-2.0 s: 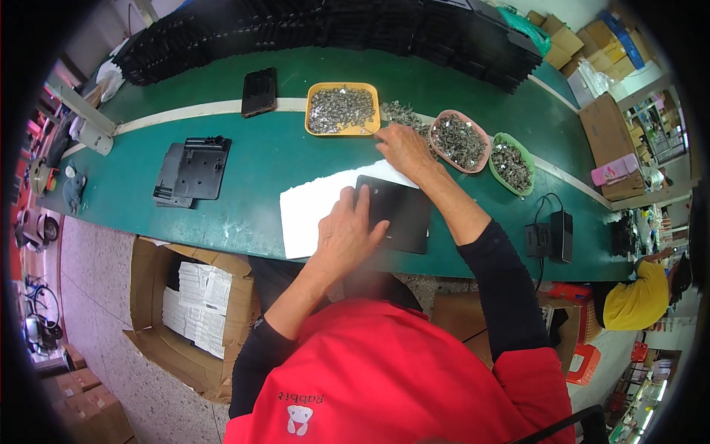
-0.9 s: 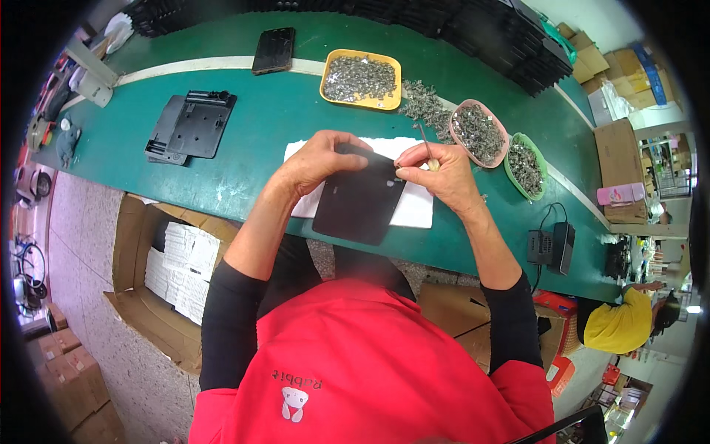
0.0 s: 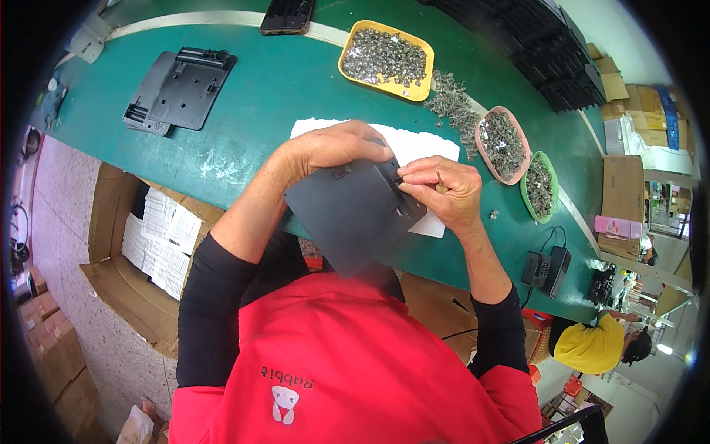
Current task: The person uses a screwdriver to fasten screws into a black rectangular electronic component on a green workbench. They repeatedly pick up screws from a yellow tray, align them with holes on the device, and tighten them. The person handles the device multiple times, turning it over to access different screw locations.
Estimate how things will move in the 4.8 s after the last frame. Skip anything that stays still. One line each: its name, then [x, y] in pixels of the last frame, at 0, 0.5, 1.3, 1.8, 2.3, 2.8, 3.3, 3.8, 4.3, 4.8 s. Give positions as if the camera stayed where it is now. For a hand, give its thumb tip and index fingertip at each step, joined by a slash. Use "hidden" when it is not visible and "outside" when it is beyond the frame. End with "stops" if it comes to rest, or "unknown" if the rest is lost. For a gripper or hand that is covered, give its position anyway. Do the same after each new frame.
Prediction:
black plastic device casing: [355, 213] [352, 216] [354, 215] [352, 216] [351, 215] [350, 213] [352, 215] [350, 212] [354, 207] [358, 198]
yellow-handled screwdriver: [440, 185] [420, 199] [432, 190] [421, 186] [418, 175] [404, 196] [400, 188] [396, 179] [423, 170] [425, 162]
left hand: [388, 156]/[387, 164] [389, 160]/[386, 166] [387, 158]/[386, 164] [387, 158]/[386, 165] [387, 157]/[385, 165] [386, 159]/[384, 165] [386, 156]/[384, 164] [384, 147]/[382, 158] [393, 129]/[383, 157] [381, 115]/[385, 148]
right hand: [404, 187]/[406, 180] [408, 192]/[402, 187] [411, 186]/[406, 178] [406, 183]/[404, 179] [408, 179]/[401, 173] [411, 187]/[411, 186] [411, 186]/[405, 181] [408, 186]/[403, 181] [392, 178]/[401, 178] [398, 163]/[402, 166]

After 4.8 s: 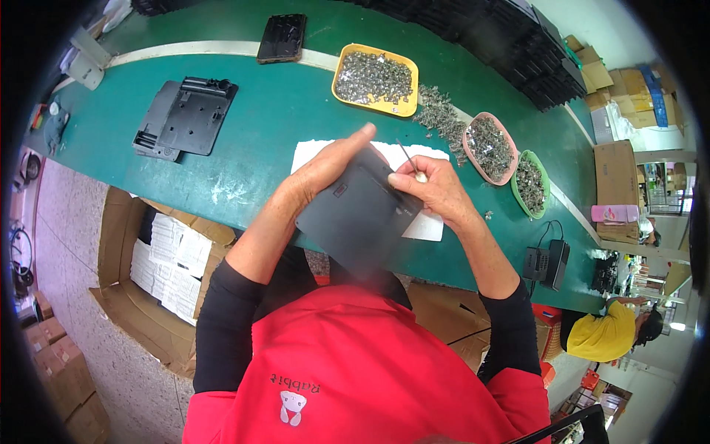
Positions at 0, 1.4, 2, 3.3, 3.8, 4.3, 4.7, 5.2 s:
yellow-handled screwdriver: [418, 172] [376, 183] [370, 181] [393, 174] [416, 174] [423, 178] [418, 184] [415, 186]
left hand: [375, 132]/[381, 163] [347, 181]/[345, 162] [350, 183]/[352, 165] [383, 117]/[383, 116] [379, 110]/[377, 109] [318, 161]/[319, 158] [324, 167]/[323, 163] [318, 169]/[314, 169]
right hand: [394, 176]/[398, 179] [391, 195]/[383, 179] [389, 203]/[388, 197] [384, 183]/[390, 174] [395, 174]/[400, 172] [399, 176]/[402, 178] [394, 181]/[396, 183] [392, 185]/[395, 184]

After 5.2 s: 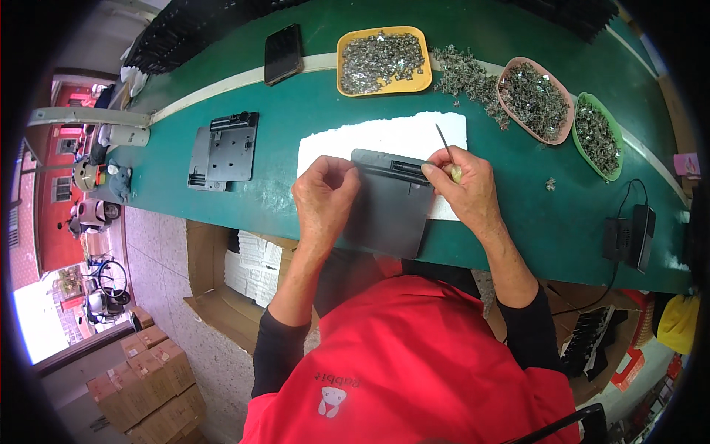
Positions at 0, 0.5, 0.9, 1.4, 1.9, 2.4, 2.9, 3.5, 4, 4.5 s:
yellow-handled screwdriver: [453, 165] [448, 169] [446, 168] [445, 168] [449, 167] [402, 175] [387, 167] stops
left hand: [349, 169]/[346, 169] [351, 166]/[349, 164] [352, 166]/[345, 167] [352, 164]/[345, 167] [367, 188]/[360, 169] [378, 192]/[366, 163] [378, 197]/[366, 172] [379, 194]/[370, 167] [381, 197]/[367, 170] [385, 196]/[368, 173]
right hand: [426, 169]/[431, 167] [424, 171]/[431, 172] [423, 170]/[429, 168] [422, 169]/[428, 167] [424, 169]/[429, 167] [422, 181]/[413, 172] [409, 181]/[398, 166] [411, 179]/[396, 164] [410, 184]/[400, 172] [413, 186]/[398, 169]

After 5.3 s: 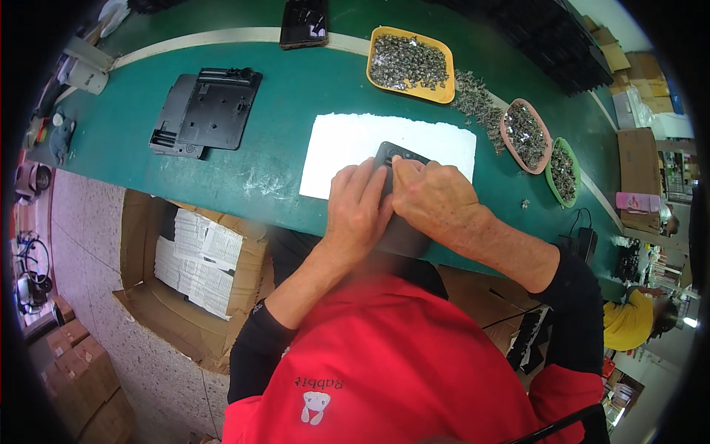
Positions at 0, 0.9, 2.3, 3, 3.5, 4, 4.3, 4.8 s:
black plastic device casing: [402, 200] [403, 188] [386, 157] [384, 155] [386, 153] [387, 158] stops
yellow-handled screwdriver: [393, 165] [472, 155] [434, 189] [424, 190] [464, 195] [465, 205] [464, 170] [451, 161]
left hand: [385, 197]/[382, 166] [383, 157]/[375, 136] [410, 188]/[415, 182] [401, 189]/[410, 186] [409, 187]/[416, 165] [417, 193]/[420, 164] [419, 197]/[421, 165] [418, 199]/[421, 164]
right hand: [413, 195]/[409, 187] [470, 162]/[462, 151] [445, 197]/[442, 198] [442, 203]/[439, 199] [456, 184]/[453, 176] [459, 204]/[461, 191] [444, 171]/[448, 156] [435, 160]/[435, 153]

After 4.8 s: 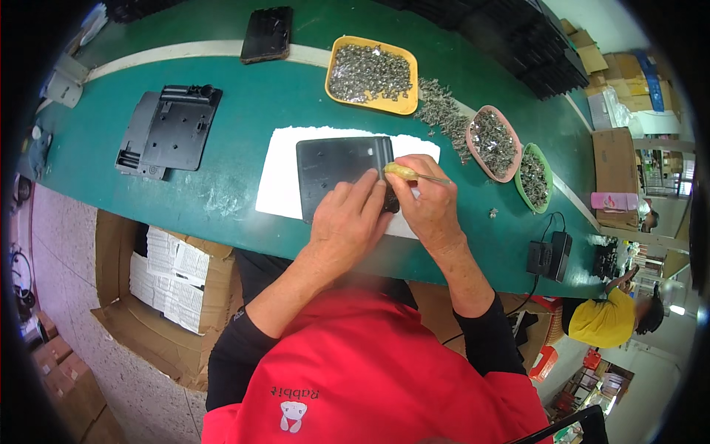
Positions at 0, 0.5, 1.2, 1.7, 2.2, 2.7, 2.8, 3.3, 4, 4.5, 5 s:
black plastic device casing: [346, 178] [348, 174] [339, 167] [334, 162] [347, 162] [368, 140] [391, 143] [385, 147] [485, 149] [606, 86] [573, 61]
yellow-handled screwdriver: [413, 175] [408, 108] [377, 126] [399, 155] [405, 166] [430, 162] [429, 164] [420, 208] [527, 213] [624, 124] hidden
left hand: [380, 214]/[382, 180] [388, 209]/[388, 170] [380, 201]/[382, 170] [373, 194]/[373, 161] [374, 197]/[375, 175] [378, 195]/[371, 163] [385, 201]/[379, 166] [323, 178]/[345, 156] [411, 151]/[427, 147] [388, 210]/[399, 198] [382, 223]/[393, 213]
right hand: [396, 175]/[397, 168] [386, 118]/[396, 122] [373, 136]/[381, 127] [396, 169]/[401, 170] [401, 167]/[405, 172] [416, 166]/[412, 161] [413, 168]/[411, 161] [420, 176]/[412, 187] [512, 194]/[511, 202] [619, 116]/[623, 116] [600, 75]/[599, 79]

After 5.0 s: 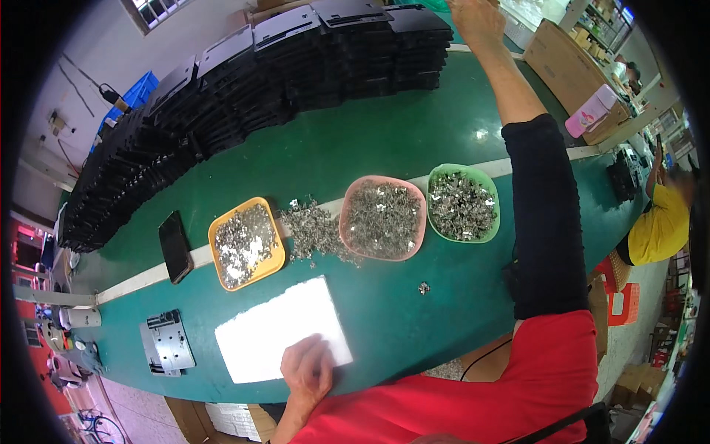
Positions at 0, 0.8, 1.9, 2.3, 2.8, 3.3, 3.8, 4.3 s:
black plastic device casing: [171, 341] [171, 341] [175, 327] [179, 340] [298, 356] [306, 352] [309, 347] [312, 346]
yellow-handled screwdriver: hidden hidden [379, 307] [374, 311] [450, 272] [437, 276] [455, 260] [403, 296]
small metal spring contact: [424, 289] [424, 289] [424, 289] [424, 289] [424, 289] [422, 288] [424, 274] [362, 324]
left hand: [323, 354]/[324, 345] [328, 351]/[327, 343] [182, 334]/[153, 328] [166, 341]/[154, 331] [342, 366]/[339, 354] [342, 388]/[317, 335] [339, 379]/[323, 334] [348, 373]/[330, 335]
right hand: [452, 2]/[457, 6] [431, 32]/[429, 23] [369, 312]/[363, 301] [373, 317]/[373, 308] [430, 275]/[431, 270] [428, 278]/[426, 269] [436, 266]/[440, 265] [376, 307]/[380, 306]

